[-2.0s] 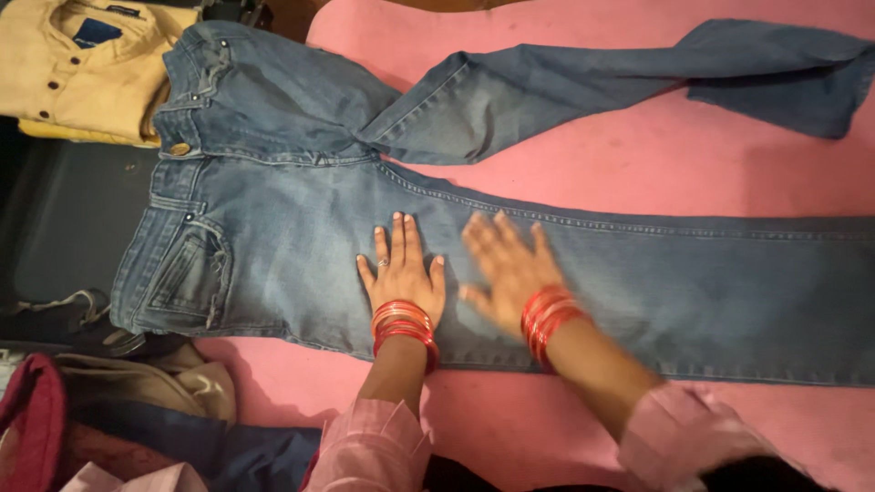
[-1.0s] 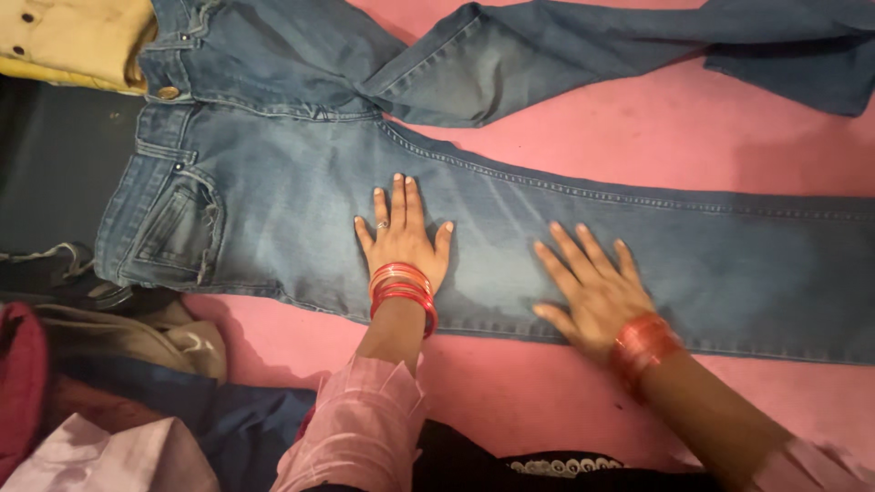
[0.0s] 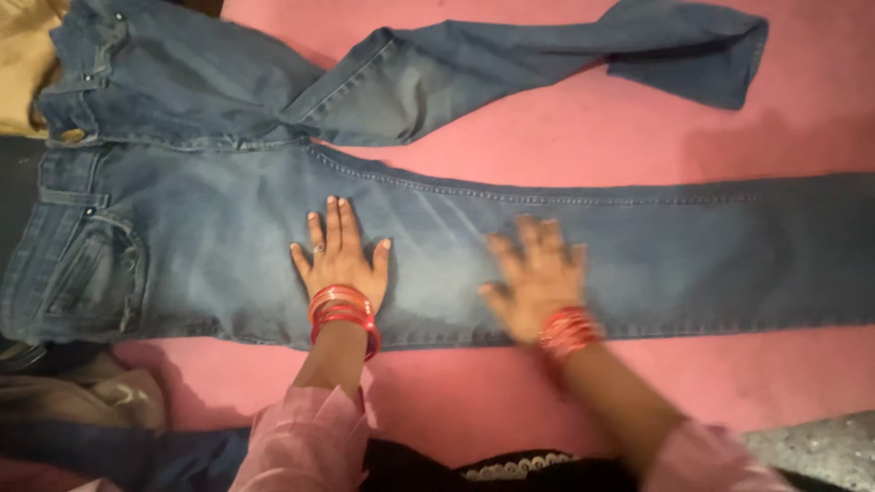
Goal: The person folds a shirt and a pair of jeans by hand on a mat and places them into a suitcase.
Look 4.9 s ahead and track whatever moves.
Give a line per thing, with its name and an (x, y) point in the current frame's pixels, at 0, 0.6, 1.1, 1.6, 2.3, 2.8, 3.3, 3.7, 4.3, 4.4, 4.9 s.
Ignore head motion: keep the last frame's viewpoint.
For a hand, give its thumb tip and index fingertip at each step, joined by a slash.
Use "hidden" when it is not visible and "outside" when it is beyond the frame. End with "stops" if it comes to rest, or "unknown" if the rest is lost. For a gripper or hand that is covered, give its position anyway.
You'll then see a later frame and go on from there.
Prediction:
blue denim jeans: (335, 171) (335, 171) (335, 171) (335, 171) (335, 171) (365, 252) (441, 365) (476, 404) (450, 332) (459, 295) (418, 333)
left hand: (385, 239)/(339, 198) (387, 232)/(347, 189) (492, 264)/(483, 210) (491, 262)/(484, 207) (359, 351)/(355, 280) (311, 339)/(316, 315) (351, 478)/(357, 463) outside/(249, 470) (388, 383)/(371, 323) (453, 338)/(439, 268) (549, 348)/(566, 344)
right hand: (489, 292)/(498, 241) (621, 249)/(649, 205) (576, 270)/(587, 211) (791, 240)/(850, 202) (567, 311)/(607, 255) (466, 421)/(485, 309) outside/(519, 473) outside/(612, 487) (586, 422)/(603, 360) (596, 390)/(620, 331) (630, 387)/(697, 304)

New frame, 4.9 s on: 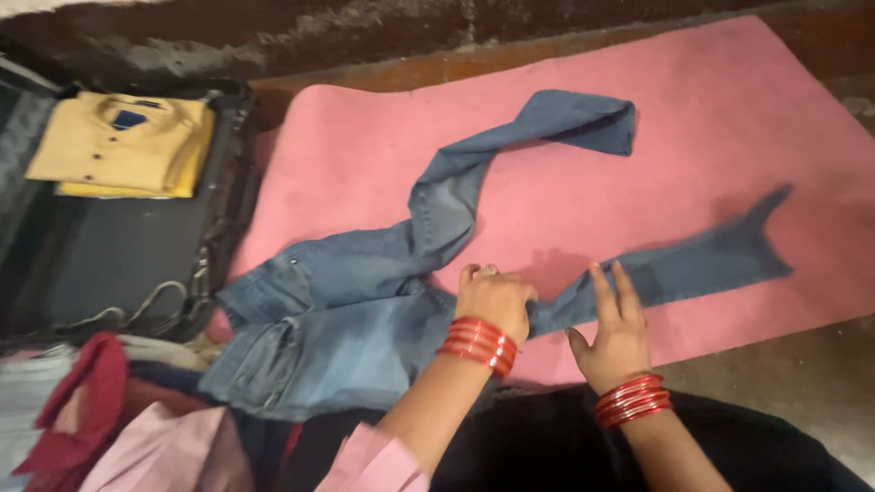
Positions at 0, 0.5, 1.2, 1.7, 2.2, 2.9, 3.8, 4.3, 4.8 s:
blue denim jeans: (431, 301) (382, 355) (362, 299) (351, 271) (383, 254) (455, 335) (469, 399) (464, 397) (513, 394)
left hand: (513, 305)/(526, 304) (236, 370)/(235, 348) (262, 343)/(247, 301) (432, 222)/(408, 209) (465, 166)/(468, 156) (445, 287)/(428, 259) (532, 244)/(519, 191) (478, 270)/(446, 226) (473, 295)/(432, 249)
right hand: (569, 332)/(596, 267) (473, 344)/(479, 339) (493, 365)/(497, 300) (563, 310)/(572, 275) (561, 300)/(574, 255) (619, 229)/(614, 194) (582, 212)/(567, 180) (772, 91)/(754, 89) unknown

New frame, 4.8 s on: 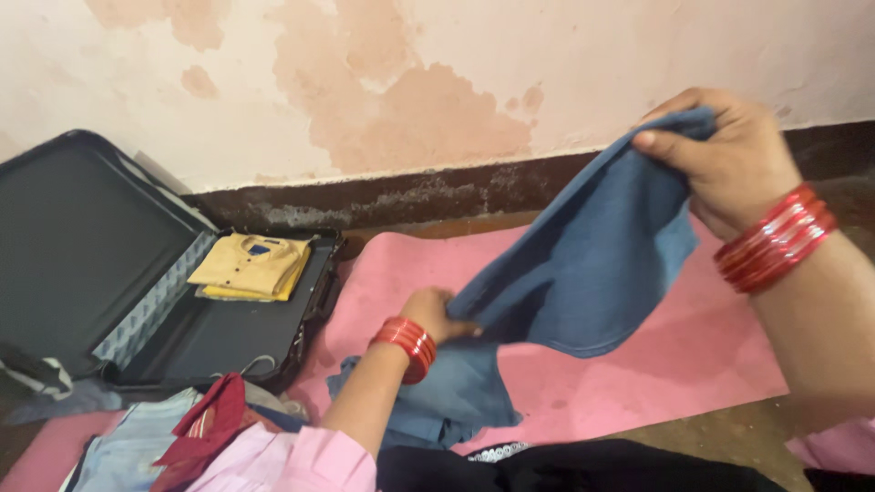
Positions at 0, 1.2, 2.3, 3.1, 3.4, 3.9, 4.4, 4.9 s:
blue denim jeans: (485, 335) (444, 334) (447, 326) (447, 326) (447, 326) (432, 326) (430, 314) (462, 283)
left hand: (476, 333)/(454, 311) (363, 311)/(334, 320) (499, 322)/(481, 299) (497, 326)/(482, 303) (497, 322)/(481, 299) (462, 355)/(459, 340) (474, 291)/(476, 286) (421, 309)/(421, 306)
right hand: (638, 143)/(642, 136) (644, 269)/(652, 265) (571, 300)/(599, 288) (511, 330)/(520, 308) (554, 319)/(568, 298) (538, 352)/(549, 330) (568, 271)/(553, 258) (637, 196)/(620, 178)

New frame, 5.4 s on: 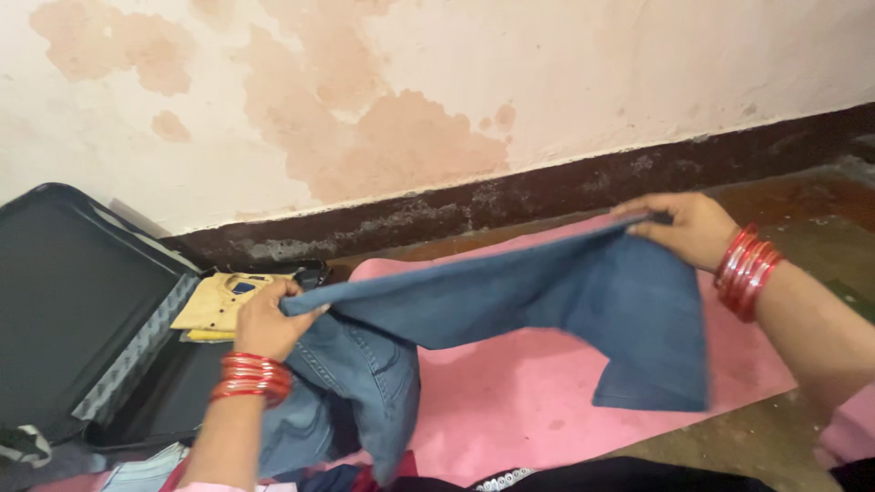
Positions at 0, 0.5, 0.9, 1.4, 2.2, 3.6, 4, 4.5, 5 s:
blue denim jeans: (410, 321) (381, 307) (399, 349) (436, 317) (456, 387) stops
left hand: (318, 304)/(296, 298) (243, 324)/(234, 296) (284, 351)/(290, 330) (383, 370)/(396, 346) (450, 395)/(433, 365) (448, 379)/(438, 351) (455, 380)/(442, 350) (457, 377)/(443, 348) (485, 375)/(471, 348)
right hand: (643, 220)/(629, 206) (584, 254)/(580, 241) (580, 301)/(581, 284) (650, 305)/(635, 297) (534, 407)/(533, 375) (455, 413)/(454, 375) (472, 428)/(462, 393) (476, 393)/(476, 359) (590, 328)/(598, 319)

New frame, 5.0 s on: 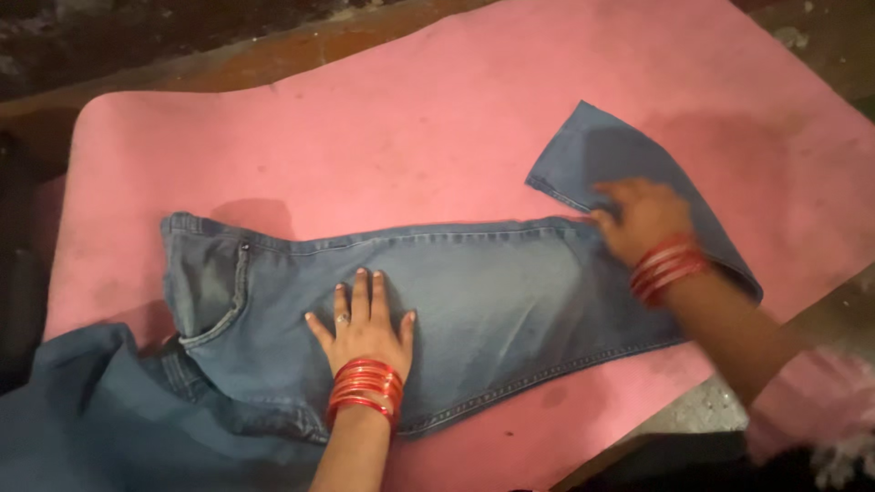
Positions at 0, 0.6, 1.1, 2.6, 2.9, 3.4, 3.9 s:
blue denim jeans: (410, 328) (460, 335) (430, 341) (388, 354) stops
left hand: (413, 317)/(379, 270) (470, 283)/(437, 232) (442, 268)/(407, 225) (379, 334)/(343, 285) (377, 338)/(340, 290) stops
right hand: (583, 212)/(589, 188) (806, 171)/(846, 150) (743, 204)/(734, 198) (410, 359)/(404, 300) (554, 264)/(587, 218) (410, 380)/(401, 321) (633, 259)/(676, 227)

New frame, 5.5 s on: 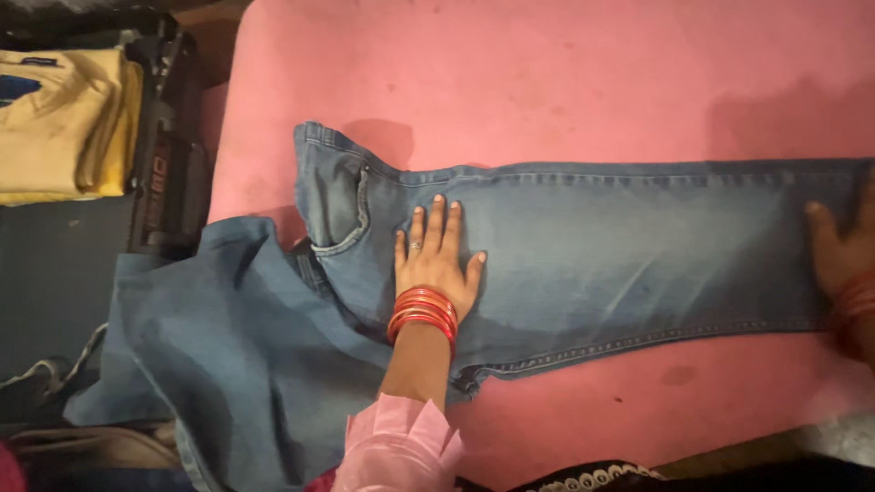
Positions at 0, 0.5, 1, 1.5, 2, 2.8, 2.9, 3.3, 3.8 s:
blue denim jeans: (479, 280) (479, 280) (462, 283) (505, 292) outside hidden outside hidden hidden
left hand: (477, 256)/(450, 202) (475, 244)/(447, 191) (333, 152)/(326, 144) (452, 324)/(393, 240) unknown
right hand: (778, 217)/(831, 170) (478, 286)/(473, 228) (455, 256)/(455, 194) (586, 384)/(580, 295) unknown

